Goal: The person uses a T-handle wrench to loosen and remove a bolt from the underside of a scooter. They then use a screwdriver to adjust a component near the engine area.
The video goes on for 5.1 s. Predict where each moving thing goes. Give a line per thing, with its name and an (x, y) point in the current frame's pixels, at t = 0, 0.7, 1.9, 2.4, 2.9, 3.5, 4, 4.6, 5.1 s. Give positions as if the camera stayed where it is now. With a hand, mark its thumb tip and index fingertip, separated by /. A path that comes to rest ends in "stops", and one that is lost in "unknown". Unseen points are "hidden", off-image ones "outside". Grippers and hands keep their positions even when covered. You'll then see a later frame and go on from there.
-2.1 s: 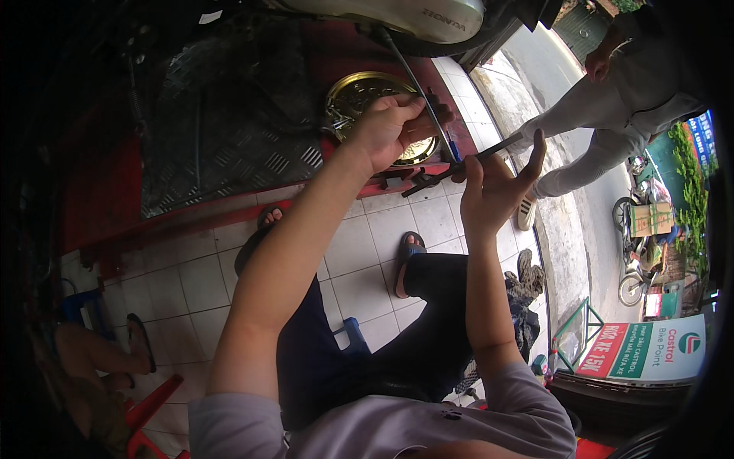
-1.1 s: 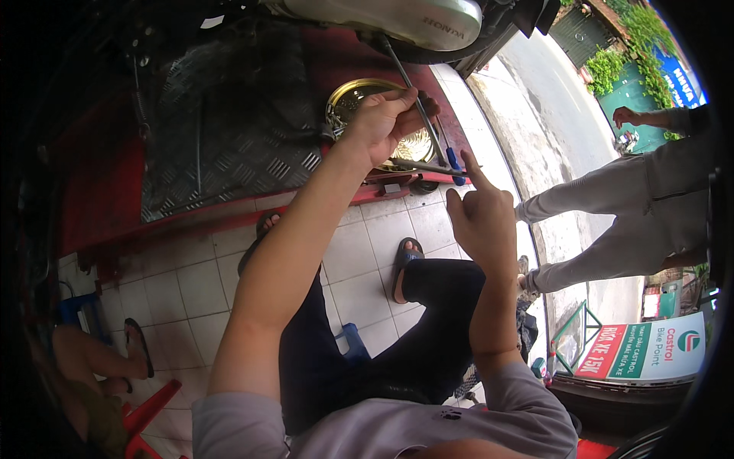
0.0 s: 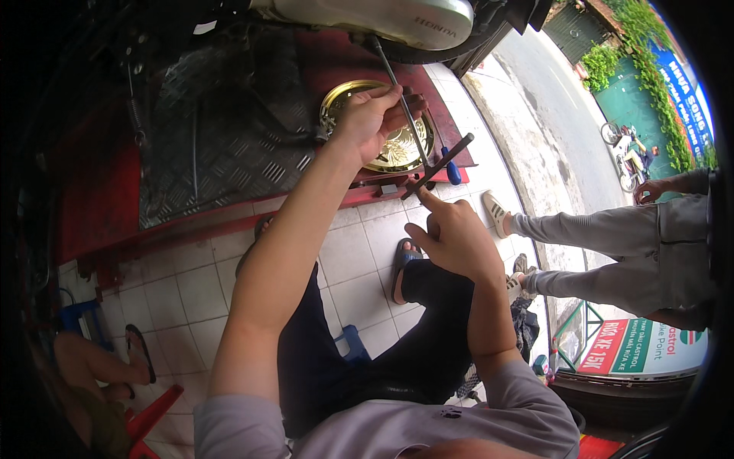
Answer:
metal T-handle socket wrench: (409, 117) (412, 121) (476, 159) (483, 160) (444, 142) (431, 145) (383, 128) (369, 114) (363, 109)
small steel bolt: hidden hidden hidden (325, 132) (334, 77) (340, 72) (316, 41) (325, 31) hidden
left hand: (398, 86)/(408, 89) (398, 88)/(408, 93) (317, 113)/(319, 106) (318, 131)/(323, 126) (336, 76)/(337, 76) (343, 76)/(346, 75) (319, 48)/(319, 46) (329, 42)/(326, 37) (324, 41)/(323, 37)
right hand: (417, 227)/(422, 185) (413, 182)/(450, 171) (503, 180)/(489, 165) (511, 181)/(499, 173) (486, 189)/(480, 171) (477, 190)/(469, 172) (422, 182)/(408, 175) (396, 175)/(381, 173) (389, 177)/(375, 173)

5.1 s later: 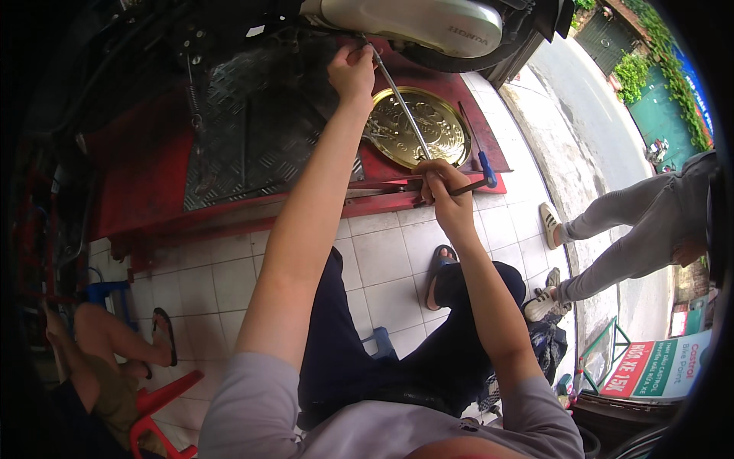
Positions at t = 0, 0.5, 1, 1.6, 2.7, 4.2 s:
metal T-handle socket wrench: (406, 111) (401, 103) (390, 109) (403, 102) (400, 109) (401, 108)
left hand: (369, 48)/(367, 44) (364, 44)/(369, 43) (377, 75)/(388, 77) (388, 91)/(402, 85) (380, 76)/(396, 83) (380, 74)/(395, 80)
right hand: (429, 175)/(416, 170) (418, 149)/(404, 145) (418, 140)/(425, 118) (404, 170)/(397, 190) (416, 213)/(419, 171) (420, 188)/(424, 173)

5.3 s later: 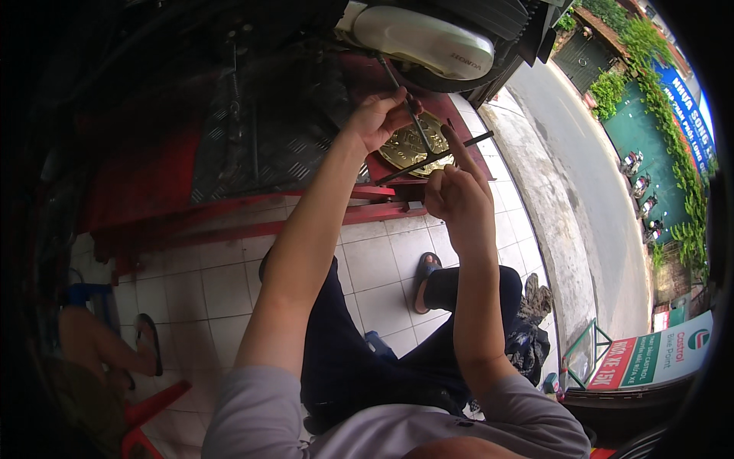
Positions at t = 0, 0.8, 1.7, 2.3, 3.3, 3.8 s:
right hand: (449, 170)/(447, 133) (452, 173)/(462, 134) (440, 188)/(442, 152) (392, 183)/(381, 163) (428, 170)/(423, 173) (373, 158)/(380, 162)

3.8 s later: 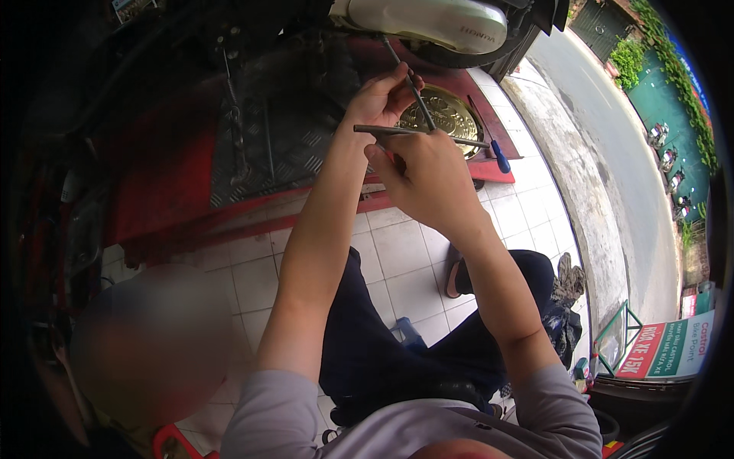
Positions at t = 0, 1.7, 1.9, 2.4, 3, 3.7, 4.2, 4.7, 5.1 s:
metal T-handle socket wrench: (417, 96) (422, 96) (416, 98) (413, 105) (375, 101) (393, 113) (432, 140) (468, 137) (472, 137)
left hand: (397, 63)/(405, 72) (403, 66)/(410, 72) (400, 66)/(407, 71) (395, 71)/(404, 76) (374, 74)/(384, 76) (391, 86)/(397, 88) (431, 119)/(434, 121) (394, 126)/(394, 122) (399, 119)/(400, 115)
right hand: (381, 150)/(391, 152) (438, 111)/(427, 115) (424, 116)/(422, 130) (425, 131)/(413, 130) (624, 195)/(629, 182) (612, 180)/(613, 173) (473, 156)/(459, 146) (489, 159)/(475, 156) (501, 169)/(486, 162)

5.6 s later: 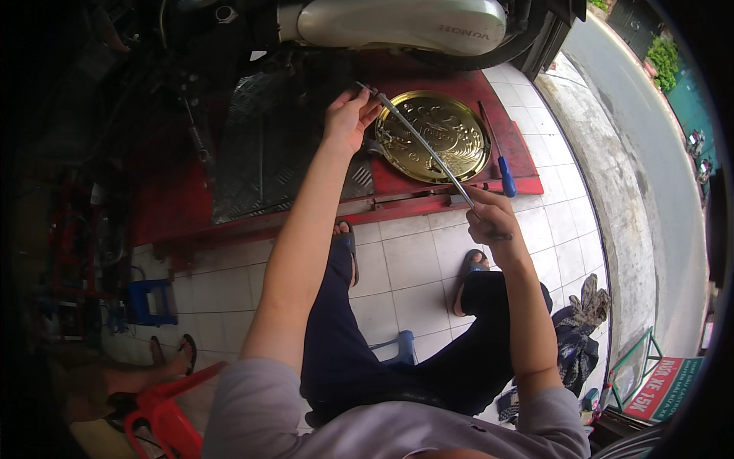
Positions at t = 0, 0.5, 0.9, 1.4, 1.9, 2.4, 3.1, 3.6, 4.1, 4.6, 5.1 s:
metal T-handle socket wrench: (434, 155) (426, 156) (426, 151) (425, 145) (423, 146) (426, 144) (415, 150) (415, 160) (423, 170) (414, 165) (412, 157)
small steel bolt: (364, 86) (361, 89) (367, 85) (369, 77) (369, 81) hidden hidden (368, 86) (379, 89) (370, 85) (382, 58)
left hand: (365, 90)/(367, 89) (362, 92)/(366, 89) (368, 90)/(368, 89) (375, 87)/(376, 81) (380, 93)/(376, 85) (381, 98)/(375, 96) (372, 101)/(363, 96) (382, 102)/(376, 95) (389, 106)/(386, 99) (381, 102)/(376, 95) (391, 85)/(386, 71)
right hand: (478, 207)/(458, 185) (480, 204)/(452, 186) (477, 210)/(453, 186) (469, 217)/(455, 186) (460, 222)/(461, 186) (464, 215)/(467, 180) (446, 207)/(440, 183) (443, 221)/(441, 212) (445, 223)/(447, 215) (435, 219)/(434, 217) (420, 217)/(418, 219)

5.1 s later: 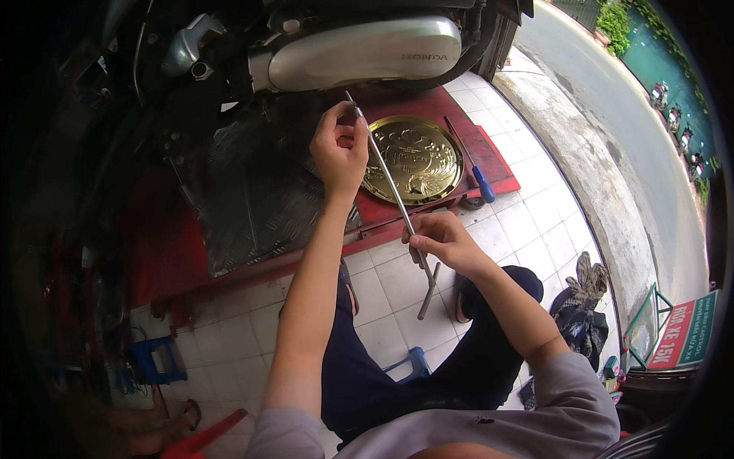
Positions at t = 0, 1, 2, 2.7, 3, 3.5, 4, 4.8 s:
metal T-handle socket wrench: (392, 187) (391, 146) (317, 129) (301, 147) (298, 145) (299, 140) (316, 128) (237, 137)
small steel bolt: (350, 96) (308, 64) hidden hidden hidden hidden hidden hidden
left hand: (362, 121)/(355, 108) (319, 82)/(320, 71) (280, 84)/(269, 73) (275, 83)/(262, 54) (281, 90)/(265, 57) (278, 85)/(261, 57) (280, 74)/(264, 53) (209, 209)/(206, 191)
right hand: (410, 240)/(408, 243) (419, 193)/(422, 199) (321, 145)/(317, 162) (303, 144)/(299, 166) (300, 143)/(299, 167) (304, 129)/(299, 156) (328, 97)/(312, 117) (242, 141)/(228, 148)

